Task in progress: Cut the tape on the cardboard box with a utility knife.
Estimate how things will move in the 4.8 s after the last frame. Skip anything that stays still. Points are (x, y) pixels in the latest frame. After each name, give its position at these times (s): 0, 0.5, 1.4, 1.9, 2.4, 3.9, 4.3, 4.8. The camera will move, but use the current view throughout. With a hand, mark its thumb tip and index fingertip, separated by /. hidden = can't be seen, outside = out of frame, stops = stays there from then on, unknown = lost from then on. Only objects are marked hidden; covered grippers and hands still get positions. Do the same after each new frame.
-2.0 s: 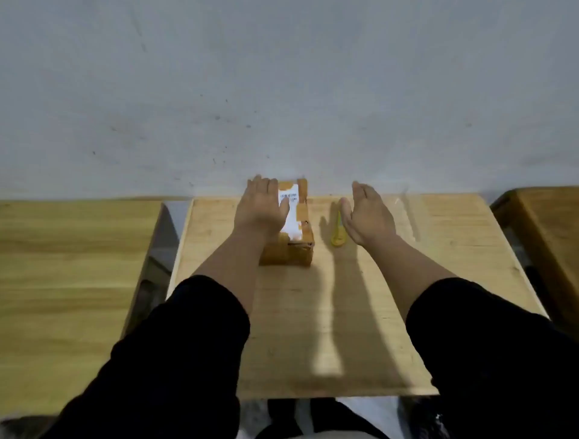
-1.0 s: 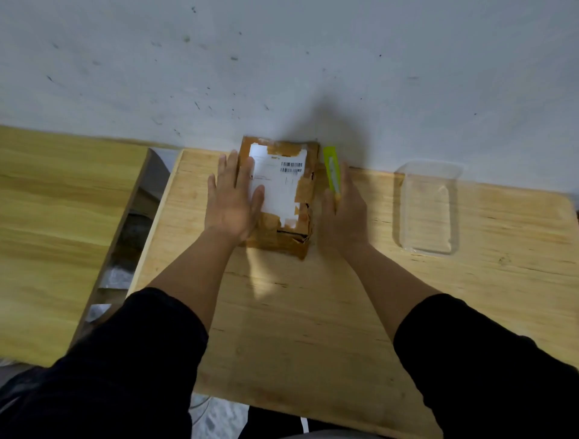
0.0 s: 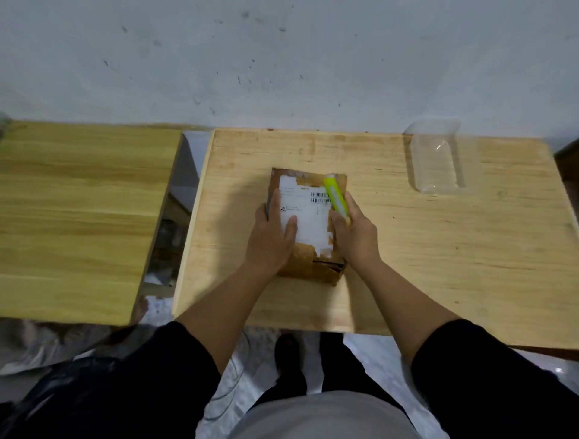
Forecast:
cardboard box with white label: (306, 224) (301, 238) (314, 227) (319, 224) (321, 225) (301, 238) stops
yellow-green utility knife: (337, 199) (342, 229) (339, 166) (345, 169) (354, 169) (365, 231) (362, 231) (355, 236)
left hand: (293, 215)/(274, 186) (288, 222)/(270, 191) (292, 204)/(271, 176) (294, 202)/(275, 177) (294, 201)/(275, 175) (288, 228)/(264, 201) stops
right hand: (334, 210)/(347, 189) (348, 244)/(347, 210) (344, 168)/(335, 162) (349, 169)/(338, 163) (360, 168)/(348, 163) (372, 235)/(371, 219) (370, 238)/(368, 221) (361, 239)/(359, 222)

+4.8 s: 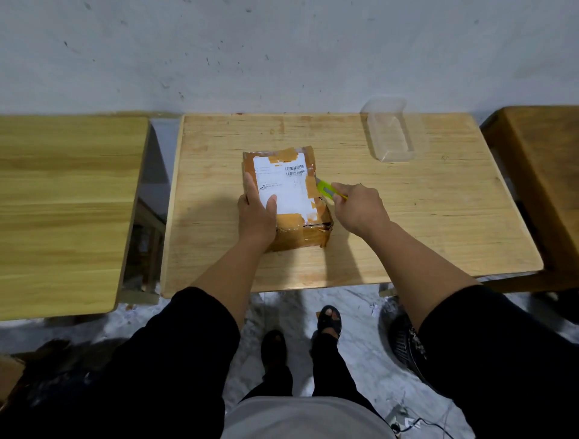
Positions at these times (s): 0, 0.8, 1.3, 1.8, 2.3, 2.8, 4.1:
yellow-green utility knife: (332, 193) (331, 214) (306, 224) (342, 219) (329, 200) (330, 204) (334, 218)
right hand: (338, 193)/(334, 181) (345, 216)/(328, 201) (318, 224)/(297, 213) (355, 217)/(336, 210) (328, 203)/(331, 195) (333, 219)/(333, 197) (338, 239)/(339, 211)

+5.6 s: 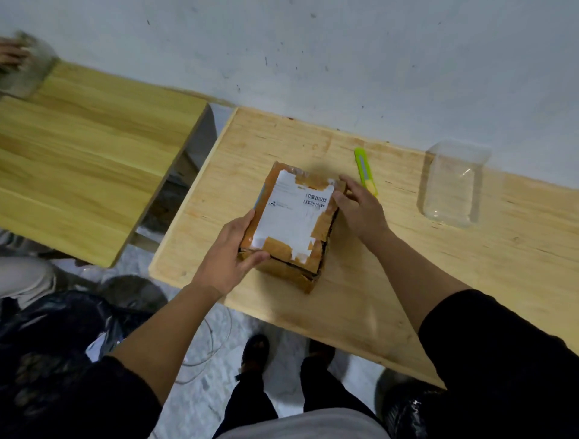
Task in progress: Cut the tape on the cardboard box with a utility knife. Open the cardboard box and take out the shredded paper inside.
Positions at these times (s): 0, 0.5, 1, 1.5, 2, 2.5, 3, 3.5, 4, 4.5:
cardboard box with white label: (292, 223) (305, 244) (302, 254) (307, 244) (320, 239) stops
bunch of white shredded paper: hidden hidden (267, 277) (267, 277) (301, 254) (302, 245) (301, 248) (312, 246) (503, 268) (477, 303)
left hand: (267, 250)/(251, 207) (262, 240)/(266, 214) (272, 274)/(265, 226) (276, 272)/(266, 214) (292, 264)/(309, 208) (308, 250)/(306, 216) (310, 252)/(310, 212) (316, 243)/(327, 197) (472, 262)/(503, 205) (452, 306)/(453, 262)
right hand: (335, 192)/(339, 176) (333, 282)/(362, 262) (338, 278)/(368, 263) (332, 236)/(353, 217) (314, 287)/(321, 213) (304, 269)/(316, 218) (298, 270)/(306, 218) (315, 270)/(332, 209) (466, 289)/(499, 217) (455, 317)/(461, 277)

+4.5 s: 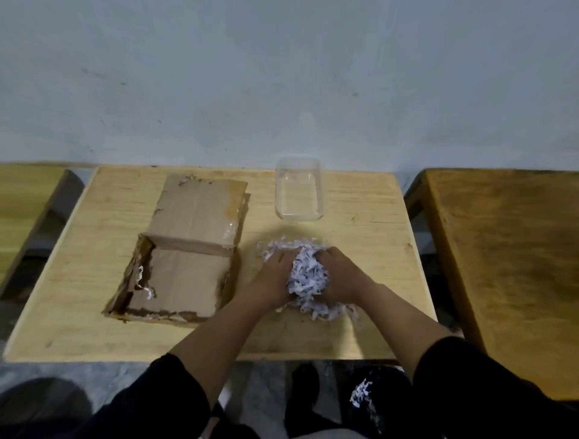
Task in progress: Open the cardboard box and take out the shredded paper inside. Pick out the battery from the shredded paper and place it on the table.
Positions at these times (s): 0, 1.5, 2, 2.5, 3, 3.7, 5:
teal battery on cardboard backing: hidden hidden hidden (313, 262) (313, 262) (308, 264) (357, 221)
left hand: (307, 286)/(301, 250) (304, 293)/(306, 269) (293, 261)/(291, 245) (313, 274)/(309, 251) (305, 263)/(304, 258) (301, 268)/(294, 253) (292, 264)/(289, 256)
right hand: (306, 294)/(309, 260) (312, 296)/(312, 274) (331, 257)/(331, 241) (324, 263)/(316, 249) (335, 256)/(328, 252) (331, 256)/(329, 256) (371, 235)/(377, 222)

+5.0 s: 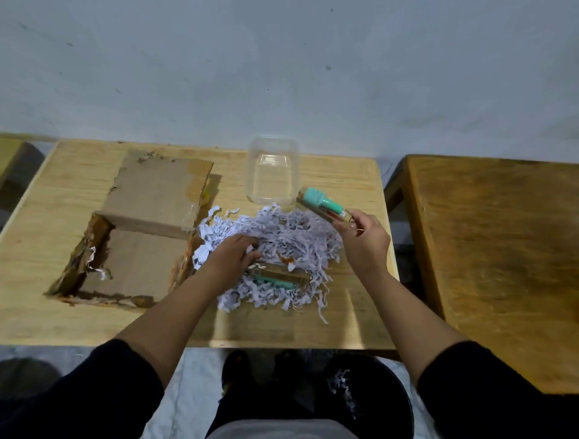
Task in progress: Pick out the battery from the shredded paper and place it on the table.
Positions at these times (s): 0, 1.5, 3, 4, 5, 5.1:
bunch of white shredded paper: (270, 255) (270, 255) (270, 255) (270, 255) (287, 273) (286, 273)
teal battery on cardboard backing: (324, 205) (338, 184) stops
teal battery on cardboard backing: (279, 277) (279, 277) (278, 272) (332, 208) (340, 205) (340, 205)
left hand: (257, 250)/(256, 241) (269, 271)/(264, 257) (259, 269)/(260, 250) (253, 287)/(260, 262) (280, 320)/(286, 252) (284, 315)/(292, 251)
right hand: (338, 221)/(346, 208) (313, 247)/(309, 247) (305, 277)/(304, 263) (350, 214)/(346, 223) (313, 315)/(303, 244) (305, 313)/(298, 246)

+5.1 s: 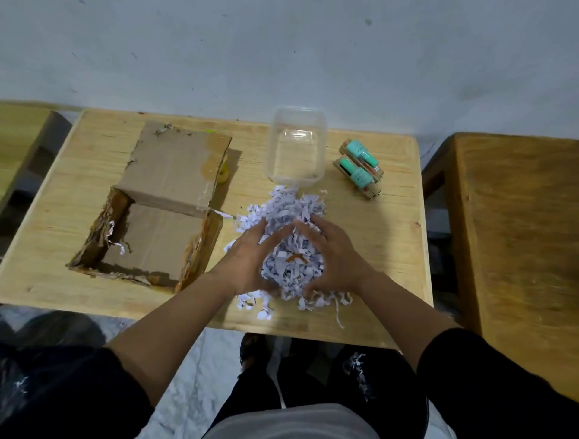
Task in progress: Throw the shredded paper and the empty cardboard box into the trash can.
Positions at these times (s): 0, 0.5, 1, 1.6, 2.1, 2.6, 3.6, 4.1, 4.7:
bunch of white shredded paper: (289, 247) (295, 249) (377, 268) (424, 409) (371, 401) (353, 380) stops
small white paper scraps: hidden (281, 198) (281, 198) (281, 198) (281, 198) (281, 198) (281, 198) (266, 193) hidden
left hand: (279, 291)/(291, 224) (279, 256)/(295, 230) (364, 310)/(384, 282) outside outside/(440, 427) outside/(499, 421) (241, 260)/(230, 230) (242, 238)/(231, 207) (294, 262)/(291, 235)
right hand: (297, 291)/(297, 219) (297, 263)/(303, 226) (370, 315)/(394, 266) outside outside outside (296, 277)/(327, 254) (257, 215)/(265, 180) (314, 260)/(309, 245)

